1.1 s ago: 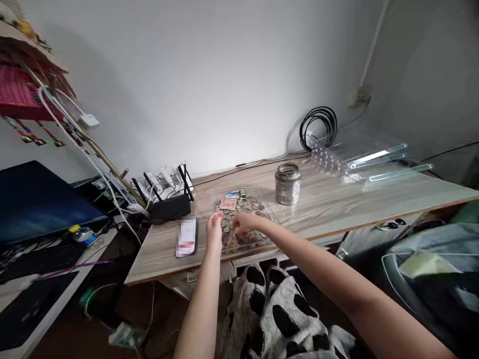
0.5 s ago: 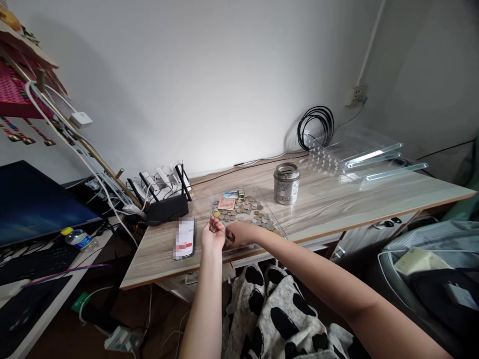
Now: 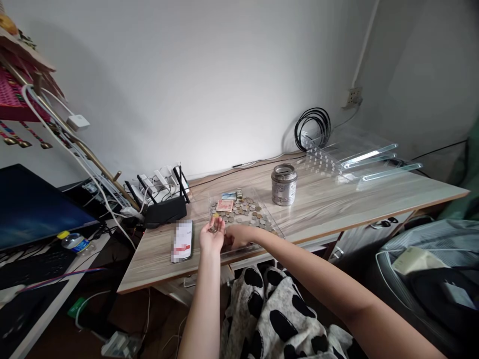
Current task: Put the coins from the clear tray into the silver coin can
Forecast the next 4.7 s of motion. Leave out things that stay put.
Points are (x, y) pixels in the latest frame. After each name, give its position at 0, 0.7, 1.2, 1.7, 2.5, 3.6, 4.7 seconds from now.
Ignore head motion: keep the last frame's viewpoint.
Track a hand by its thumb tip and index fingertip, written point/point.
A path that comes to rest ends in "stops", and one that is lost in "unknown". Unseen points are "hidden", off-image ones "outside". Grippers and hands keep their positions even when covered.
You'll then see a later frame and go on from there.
small handful of coins: (215, 225) (234, 226) (235, 222) (237, 225) (239, 221) (238, 224) hidden
left hand: (211, 224)/(212, 219) (235, 219)/(235, 215) (232, 215)/(237, 218) (238, 219)/(238, 218) (243, 216)/(239, 220) (237, 219)/(239, 217) (240, 220)/(240, 214)
right hand: (234, 250)/(233, 249) (248, 205)/(244, 207) (290, 169)/(285, 169) (288, 169)/(284, 170) (239, 219)/(235, 218) (243, 208)/(247, 213) (289, 169)/(287, 170)

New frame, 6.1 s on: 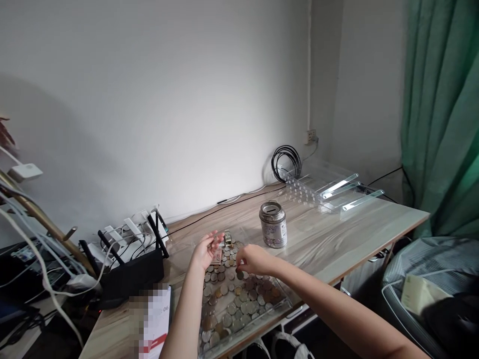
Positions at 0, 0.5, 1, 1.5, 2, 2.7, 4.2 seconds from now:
silver coin can: (273, 225) (273, 225) (266, 223) (257, 220) stops
left hand: (215, 239)/(216, 233) (212, 241)/(213, 236) (211, 241)/(212, 236) (212, 242)/(212, 235) (217, 240)/(219, 239) (213, 240)/(217, 235) (213, 258)/(214, 247)
right hand: (238, 272)/(237, 273) (272, 208)/(270, 209) (261, 237)/(270, 219) (258, 233)/(263, 213) (219, 247)/(217, 247) (257, 204)/(254, 206) (252, 202)/(249, 201)

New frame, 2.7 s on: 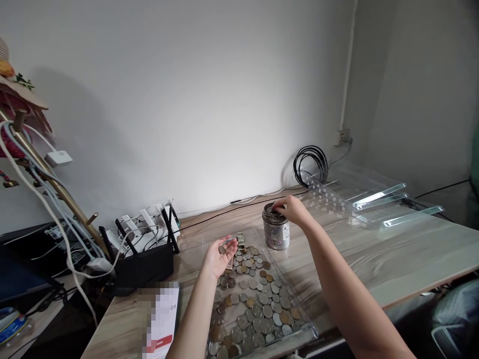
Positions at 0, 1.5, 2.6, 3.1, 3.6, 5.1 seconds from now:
red-orange banknote: (230, 262) (226, 256) (232, 244) (236, 242) (235, 245) (275, 207)
left hand: (225, 242)/(229, 237) (224, 262)/(225, 250) (228, 245)/(228, 245) (228, 242)/(229, 245) (231, 244)/(231, 247) (235, 246)/(236, 248)
right hand: (276, 209)/(272, 210) (271, 205)/(267, 204) (239, 242)/(236, 248) (245, 242)/(230, 235) (242, 245)/(230, 242) (278, 205)/(273, 210)

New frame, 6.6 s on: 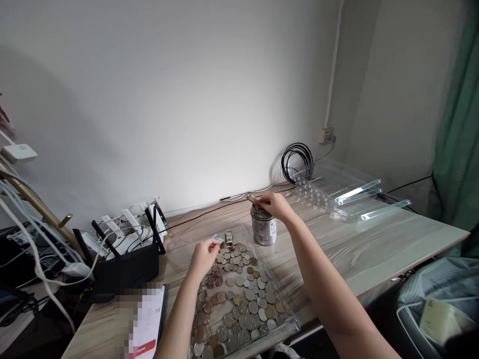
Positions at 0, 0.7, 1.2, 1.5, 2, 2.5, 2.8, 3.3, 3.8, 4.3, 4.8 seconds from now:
folded olive-green banknote: (228, 238) (228, 238) (228, 238) (228, 238) (220, 235) (216, 241) (219, 243) (221, 242) (221, 245) (220, 241) (233, 220)
left hand: (219, 244)/(222, 248) (217, 244)/(220, 247) (216, 243)/(219, 247) (212, 247)/(215, 241) (220, 242)/(222, 236) (214, 246)/(211, 241) (215, 245)/(216, 241) (217, 244)/(217, 239) (222, 246)/(221, 246) (219, 241)/(219, 249) (221, 241)/(221, 243)
right hand: (258, 204)/(258, 207) (252, 202)/(251, 204) (262, 198)/(261, 205) (234, 230)/(225, 226) (221, 239)/(221, 238) (222, 244)/(219, 246) (223, 247)/(217, 240) (222, 242)/(221, 244) (227, 244)/(220, 245) (224, 243)/(220, 244) (236, 220)/(235, 220)

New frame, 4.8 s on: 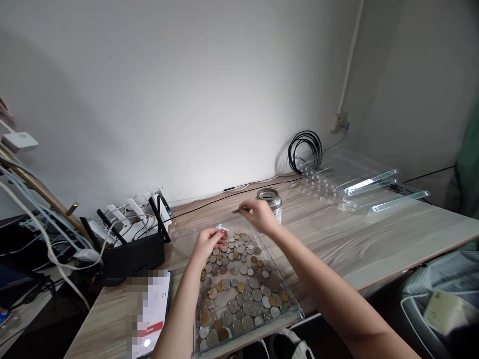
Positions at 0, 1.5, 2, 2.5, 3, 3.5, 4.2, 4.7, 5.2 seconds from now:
folded olive-green banknote: (238, 210) (261, 195) (261, 195) (262, 194) hidden hidden hidden hidden hidden
left hand: (225, 231)/(225, 233) (219, 231)/(221, 232) (218, 231)/(221, 232) (218, 231)/(221, 233) (216, 231)/(220, 231) (215, 230)/(220, 232) (205, 234)/(210, 229) (209, 234)/(213, 230) (211, 222)/(216, 228)
right hand: (241, 210)/(240, 210) (261, 196)/(260, 192) unknown

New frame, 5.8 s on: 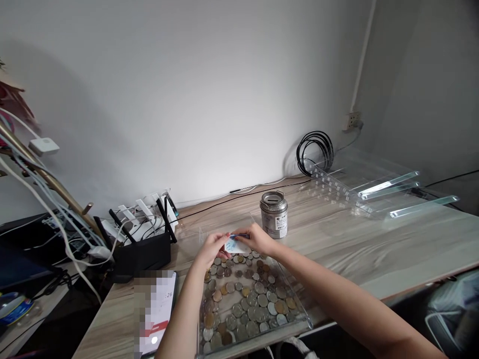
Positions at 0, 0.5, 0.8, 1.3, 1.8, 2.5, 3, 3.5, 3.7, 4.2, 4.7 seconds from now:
blue banknote: (234, 244) (232, 242) (235, 240) (237, 230) (276, 190) (273, 193) (274, 197) (270, 198) (271, 197) (272, 197) hidden
right hand: (236, 238)/(229, 238) (238, 240)/(233, 240) (234, 241)/(236, 243) (232, 231)/(233, 230) (277, 192)/(275, 191) (275, 194)/(273, 192) (282, 197)/(275, 197) (274, 200)/(270, 197) (278, 199)/(272, 199) (278, 197)/(274, 198) (274, 199)/(268, 195)

